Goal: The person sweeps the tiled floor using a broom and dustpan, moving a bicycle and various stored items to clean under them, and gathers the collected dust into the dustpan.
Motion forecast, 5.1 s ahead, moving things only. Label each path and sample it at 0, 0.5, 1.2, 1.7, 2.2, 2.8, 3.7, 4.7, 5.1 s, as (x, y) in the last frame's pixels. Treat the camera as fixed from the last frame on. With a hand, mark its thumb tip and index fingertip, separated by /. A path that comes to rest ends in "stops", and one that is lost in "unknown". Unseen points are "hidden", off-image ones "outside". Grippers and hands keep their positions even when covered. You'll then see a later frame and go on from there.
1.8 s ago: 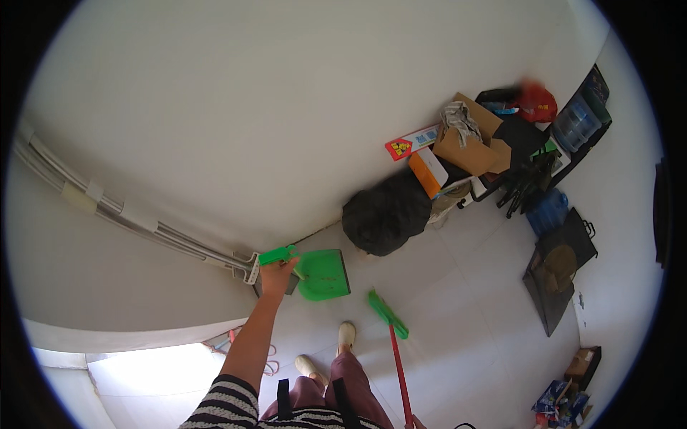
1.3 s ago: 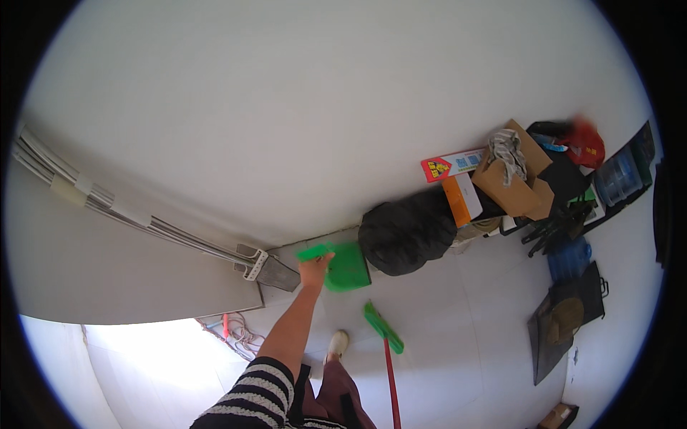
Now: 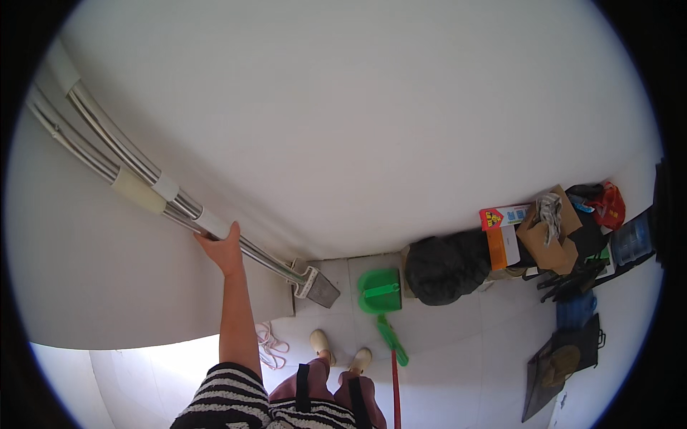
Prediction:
green broom with red handle: (395, 371) (391, 375) (357, 342) (338, 366) (334, 379) (339, 406) (338, 421) (414, 386) (403, 398)
pair of metal-handled flat mops: (204, 220) (188, 352) outside outside outside outside outside (225, 271) (238, 222)
left hand: (235, 224)/(202, 218) (223, 345)/(179, 318) outside outside outside outside outside (283, 298)/(258, 274) (276, 247)/(255, 226)
right hand: outside outside/(434, 428) (397, 390)/(396, 373) (363, 394)/(362, 378) (352, 407)/(353, 392) outside/(364, 424) outside outside/(442, 427) outside

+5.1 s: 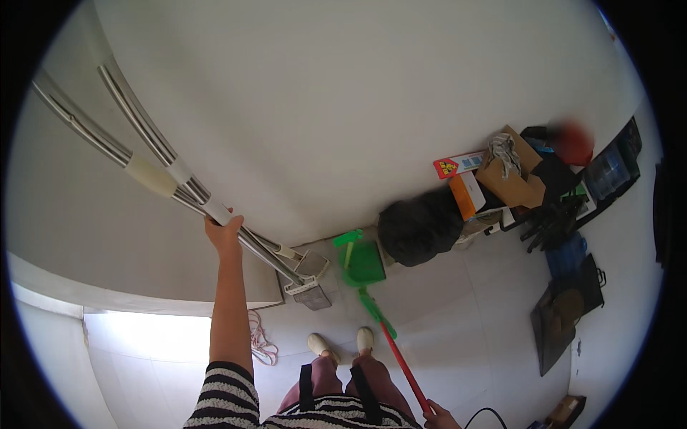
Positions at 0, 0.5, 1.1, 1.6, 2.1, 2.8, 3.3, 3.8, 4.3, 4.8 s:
green broom with red handle: (396, 352) (400, 355) (421, 355) (438, 339) (438, 368) outside outside (334, 362) (333, 353) (342, 353)
pair of metal-handled flat mops: (204, 202) (197, 196) (208, 200) (302, 264) stops
left hand: (239, 217)/(220, 204) (223, 197)/(204, 193) (239, 208)/(216, 202) (285, 376)/(277, 365) outside outside outside (295, 399)/(290, 397) (263, 353)/(247, 350) (261, 341)/(252, 337)
right hand: (426, 412)/(427, 401) (414, 415)/(417, 405) (415, 399)/(425, 390) (442, 374)/(444, 364) (456, 398)/(454, 390) outside outside (414, 404)/(414, 395) (389, 391)/(394, 386) (386, 391)/(391, 386)

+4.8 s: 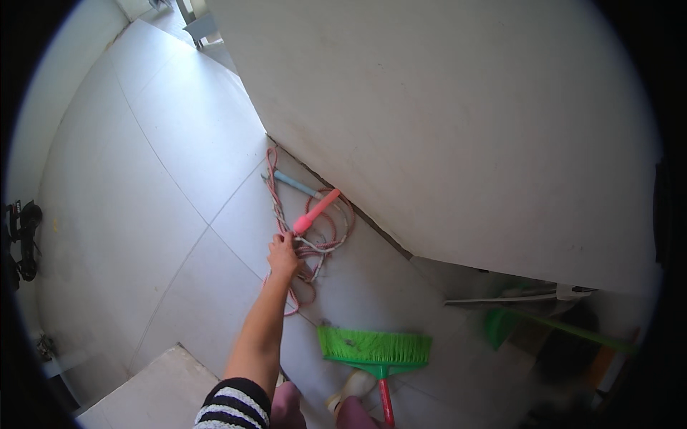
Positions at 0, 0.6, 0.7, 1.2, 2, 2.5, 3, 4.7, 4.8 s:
green broom with red handle: (384, 390) (399, 406) (404, 409) outside outside (72, 315) hidden hidden hidden
jump rope with pink and blue handles: (306, 231) (229, 301) (199, 329) outside (109, 407) (108, 404) (114, 394) (368, 414) (370, 412)
left hand: (299, 257)/(292, 235) (212, 333)/(209, 314) (188, 374)/(179, 350) outside unknown

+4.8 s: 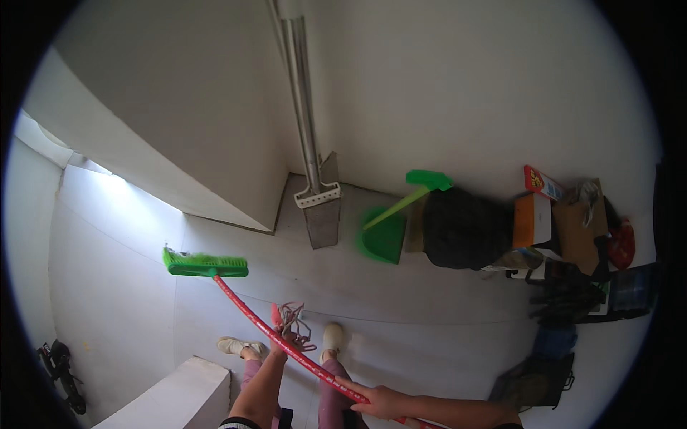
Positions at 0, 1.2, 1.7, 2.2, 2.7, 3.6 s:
green broom with red handle: (272, 334) (301, 352) (302, 420) outside (244, 385) (163, 356)
jump rope with pink and blue handles: (290, 326) (429, 285) (429, 285) hidden hidden hidden
left hand: (300, 332)/(293, 325) (342, 362)/(355, 356) (334, 393)/(341, 390) outside/(354, 425) (275, 352)/(283, 352) (166, 310)/(169, 308)
right hand: (355, 408)/(342, 378) (405, 419)/(386, 392) outside outside (276, 390)/(275, 386) (111, 324)/(126, 322)

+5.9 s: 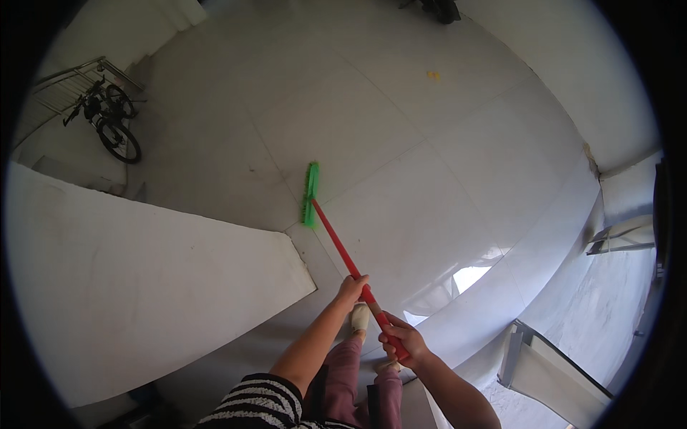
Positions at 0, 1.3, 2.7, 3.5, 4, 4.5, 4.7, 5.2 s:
green broom with red handle: (338, 245) (515, 253) (455, 390) (564, 300) (537, 339) (605, 285) (602, 270) (596, 240)
left hand: (371, 278)/(369, 284) (516, 281)/(515, 288) (478, 407)/(491, 421) (573, 286)/(576, 278) (557, 313)/(557, 307) (619, 271)/(619, 267) (613, 263)/(613, 261) (576, 297)/(583, 289)
right hand: (391, 330)/(384, 317) (536, 337)/(534, 320) (449, 384)/(446, 381) (549, 262)/(545, 263) (521, 304)/(520, 306) (586, 261)/(584, 264) (582, 256)/(582, 258) (588, 282)/(584, 280)

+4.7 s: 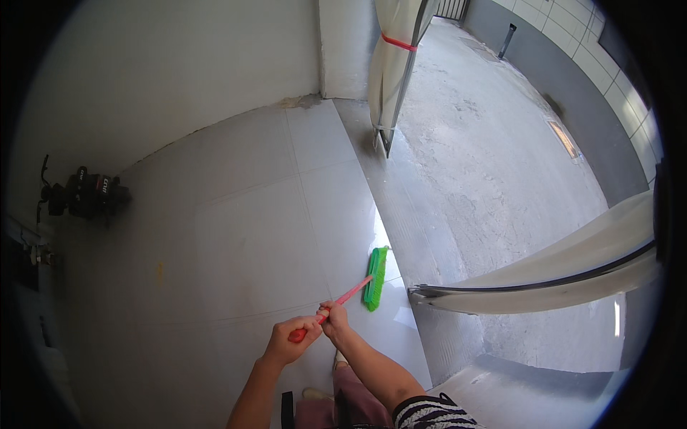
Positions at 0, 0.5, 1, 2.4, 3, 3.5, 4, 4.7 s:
green broom with red handle: (348, 295) (313, 274) (320, 406) (348, 296) (318, 122) (371, 181) (340, 92) (319, 129)
left hand: (318, 332)/(314, 334) (342, 375)/(341, 359) outside (395, 360)/(391, 363) (401, 293)/(398, 298) (412, 281)/(409, 285) (415, 228)/(413, 234) (416, 258)/(414, 264)
right hand: (323, 302)/(325, 303) (351, 320)/(349, 318) (374, 374)/(371, 368) (369, 235)/(369, 231) (370, 92)/(379, 88) (392, 130)/(393, 123) (375, 58)/(379, 53) (357, 85)/(363, 79)

